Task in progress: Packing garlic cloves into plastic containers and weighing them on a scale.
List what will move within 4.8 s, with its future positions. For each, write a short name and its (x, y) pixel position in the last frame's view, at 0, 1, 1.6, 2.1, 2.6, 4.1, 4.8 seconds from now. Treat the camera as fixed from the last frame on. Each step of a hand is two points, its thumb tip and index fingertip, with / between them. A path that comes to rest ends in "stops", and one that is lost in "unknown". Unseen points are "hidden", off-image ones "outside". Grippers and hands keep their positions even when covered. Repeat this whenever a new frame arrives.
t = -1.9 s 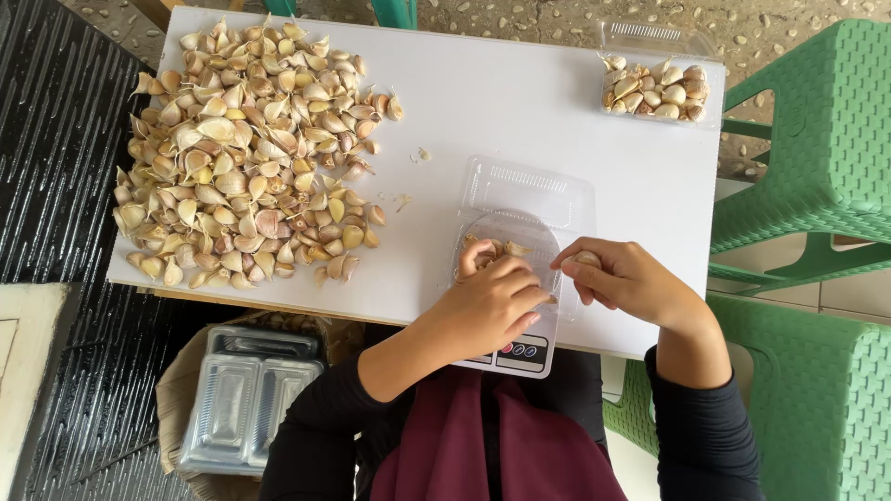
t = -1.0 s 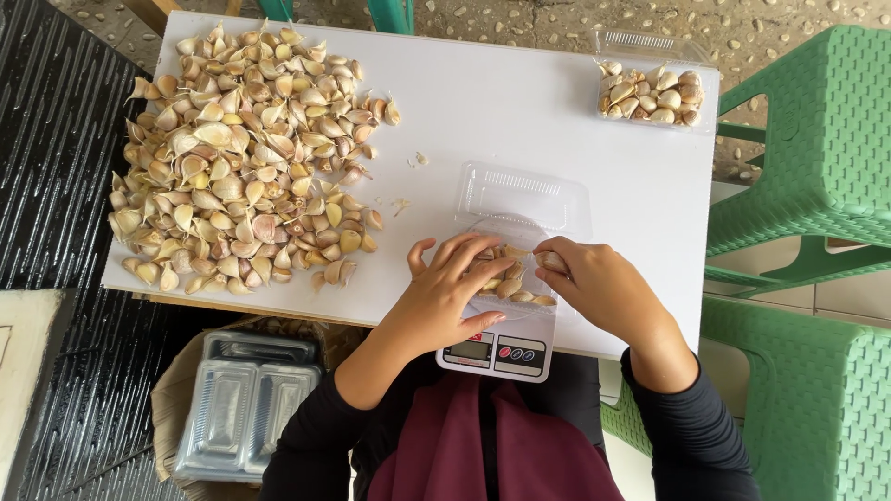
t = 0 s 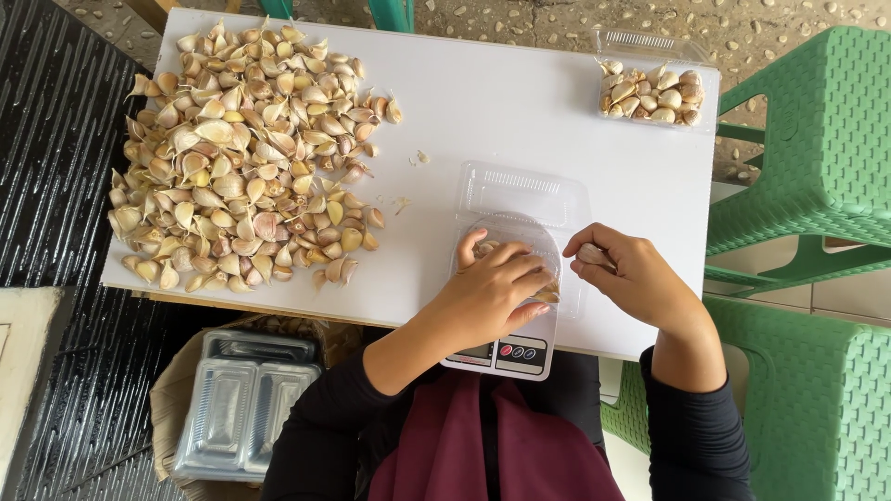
few garlic cloves: (592, 255) (590, 257) (568, 261) (558, 267) (592, 236) (557, 257) (585, 234)
left hand: (550, 306)/(547, 280) (539, 321)/(542, 298) (526, 315)/(532, 257) (525, 312)/(534, 263) (539, 315)/(545, 271) (524, 308)/(532, 267) (522, 306)/(530, 268)
right hand: (580, 264)/(573, 259) (568, 264)/(558, 249) (556, 273)/(544, 250) (570, 277)/(562, 265) (582, 239)/(567, 209) (574, 258)/(558, 265) (573, 237)/(573, 221)

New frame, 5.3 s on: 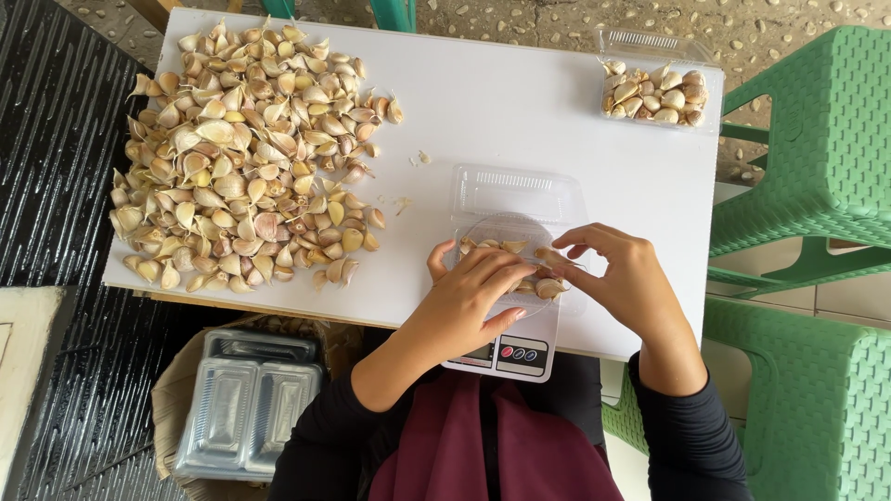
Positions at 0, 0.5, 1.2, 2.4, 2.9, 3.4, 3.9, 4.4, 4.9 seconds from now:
handful of garlic cloves: hidden hidden hidden hidden (344, 153) (351, 154) (348, 160) (392, 177) (443, 256)
left hand: (521, 308)/(531, 269) (517, 309)/(528, 270) (505, 308)/(516, 270) (332, 238)/(317, 214) (338, 237)/(328, 219) (339, 237)/(332, 221) (336, 239)/(331, 226) (340, 248)/(340, 233) (396, 233)/(433, 191)
right hand: (553, 269)/(555, 247) (565, 269)/(559, 257) (554, 268)/(549, 256) (347, 190)/(303, 129) (360, 197)/(335, 159) (356, 185)/(343, 167) (355, 177)/(342, 167) (377, 177)/(369, 163) (432, 265)/(425, 236)

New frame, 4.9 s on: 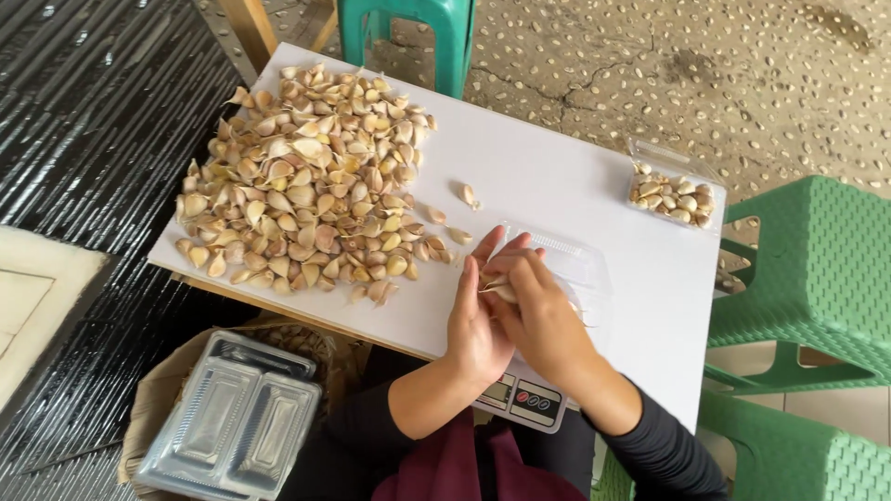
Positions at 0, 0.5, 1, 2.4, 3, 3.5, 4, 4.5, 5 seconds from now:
handful of garlic cloves: (498, 287) (519, 294) (495, 291) (445, 271) (444, 267) (444, 265) (442, 265) (446, 267) (538, 240)
pale garlic clove: hidden hidden (657, 305) (575, 303) (586, 307) (588, 308) stops
left hand: (465, 259)/(497, 231) (490, 266)/(518, 245) (473, 254)/(499, 258) (437, 227)/(438, 253) (437, 223)/(438, 249) (437, 222)/(439, 245) (437, 222)/(438, 246) (434, 222)/(442, 245) (547, 200)/(543, 231)
right hand: (486, 293)/(487, 266) (530, 295)/(530, 257) (639, 296)/(636, 284) (586, 315)/(584, 313) (606, 318)/(594, 313) (609, 316)/(591, 315) (601, 311)/(589, 313) (616, 304)/(608, 303) (593, 261)/(596, 248)

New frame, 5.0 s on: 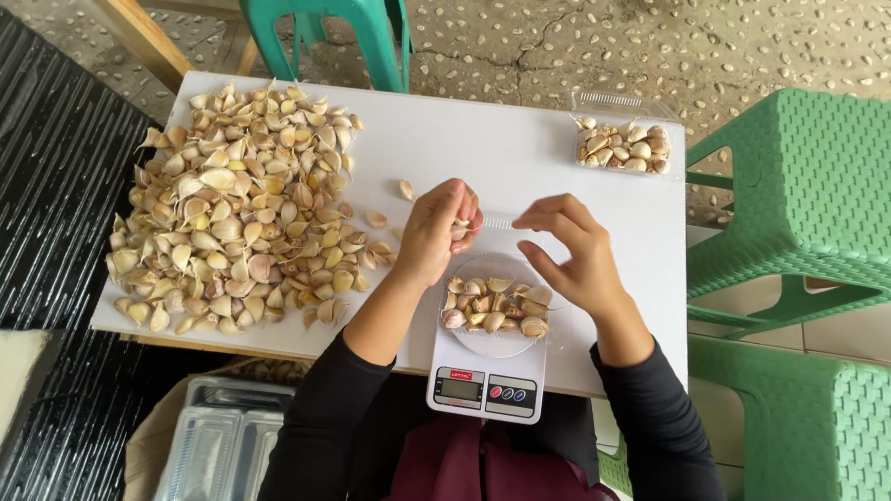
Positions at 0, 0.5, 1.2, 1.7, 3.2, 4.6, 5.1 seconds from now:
handful of garlic cloves: (458, 227) (516, 229) (433, 215) (433, 213) (492, 272) (463, 235) (461, 232)
garlic clove: hidden hidden (521, 280) (513, 301) hidden hidden hidden
garlic clove: hidden hidden hidden hidden (493, 281) (527, 281) (507, 282)
left hand: (458, 183)/(463, 216) (530, 199)/(523, 233) (442, 174)/(437, 206) (443, 173)/(440, 203) (502, 252)/(508, 269) (476, 212)/(480, 221) (474, 210)/(476, 219)
right hand: (518, 239)/(516, 225) (514, 259)/(521, 241) (538, 275)/(528, 275) (521, 292)/(516, 296) (494, 300)/(504, 271) (532, 272)/(538, 273) (509, 279)/(512, 277)

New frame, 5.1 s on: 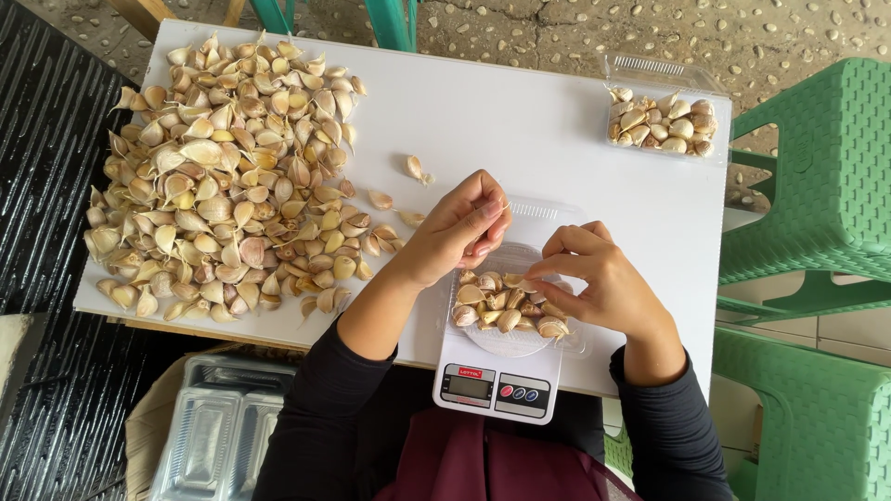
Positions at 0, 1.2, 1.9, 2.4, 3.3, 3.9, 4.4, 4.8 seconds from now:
handful of garlic cloves: (480, 230) (512, 255) (511, 257) (498, 251) (495, 251) (500, 245) (509, 239) (511, 266)
garlic clove: hidden (522, 262) (538, 270) (541, 278) (536, 285) (534, 287) hidden hidden
garlic clove: hidden hidden hidden hidden hidden (501, 244) (514, 238) (519, 274)
left hand: (497, 205)/(499, 215) (517, 268)/(529, 261) (534, 287)/(534, 264) (528, 272)/(526, 263) (508, 234)/(520, 251) (492, 253)/(521, 255) (512, 250)/(548, 221) (525, 270)/(564, 222)
right hand: (531, 282)/(535, 280) (540, 279)/(547, 249) (539, 281)/(548, 260) (556, 281)/(555, 274) (550, 284)/(550, 280) (545, 282)/(541, 278) (541, 265)/(548, 233) (535, 265)/(534, 254)

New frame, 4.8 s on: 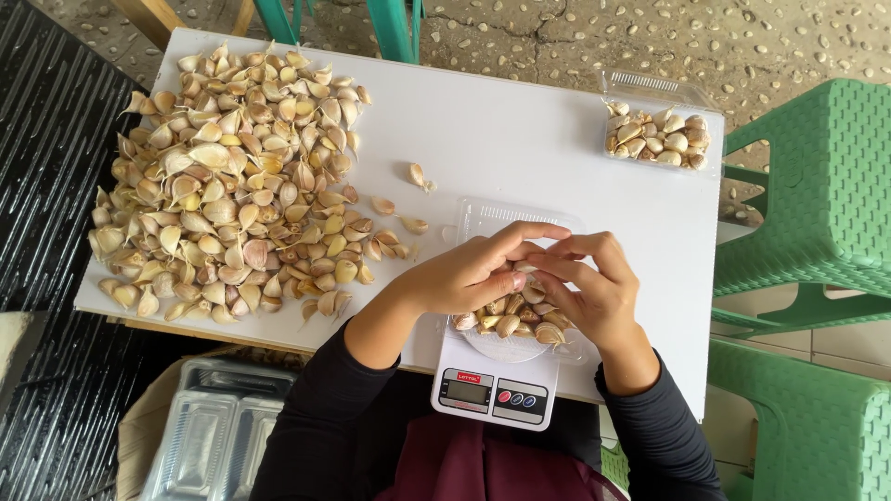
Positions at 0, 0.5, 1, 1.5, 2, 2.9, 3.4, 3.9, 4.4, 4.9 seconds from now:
handful of garlic cloves: (512, 270) (506, 272) (479, 230) (478, 228) (486, 235) (520, 265) hidden hidden hidden hidden
garlic clove: (519, 278) (520, 277) (511, 288) (510, 301) (511, 299) hidden hidden hidden hidden hidden
garlic clove: hidden hidden hidden hidden (486, 235) (531, 265) (521, 287) (511, 303) stops
left hand: (526, 275)/(564, 228) (520, 288)/(558, 251) (498, 233)/(520, 201) (491, 236)/(518, 199) (481, 252)/(530, 202) (523, 270)/(549, 247) (520, 314)/(535, 260) (518, 272)/(522, 242) (508, 239)/(515, 226) (507, 234)/(514, 226)
right hand: (535, 270)/(534, 259) (529, 285)/(532, 284) (519, 284)/(517, 288) (513, 299)/(512, 298) (513, 291)/(511, 291) (534, 271)/(534, 251) (517, 294)/(516, 273) (513, 300)/(512, 296) (526, 297)/(513, 307) (531, 297)/(514, 307)

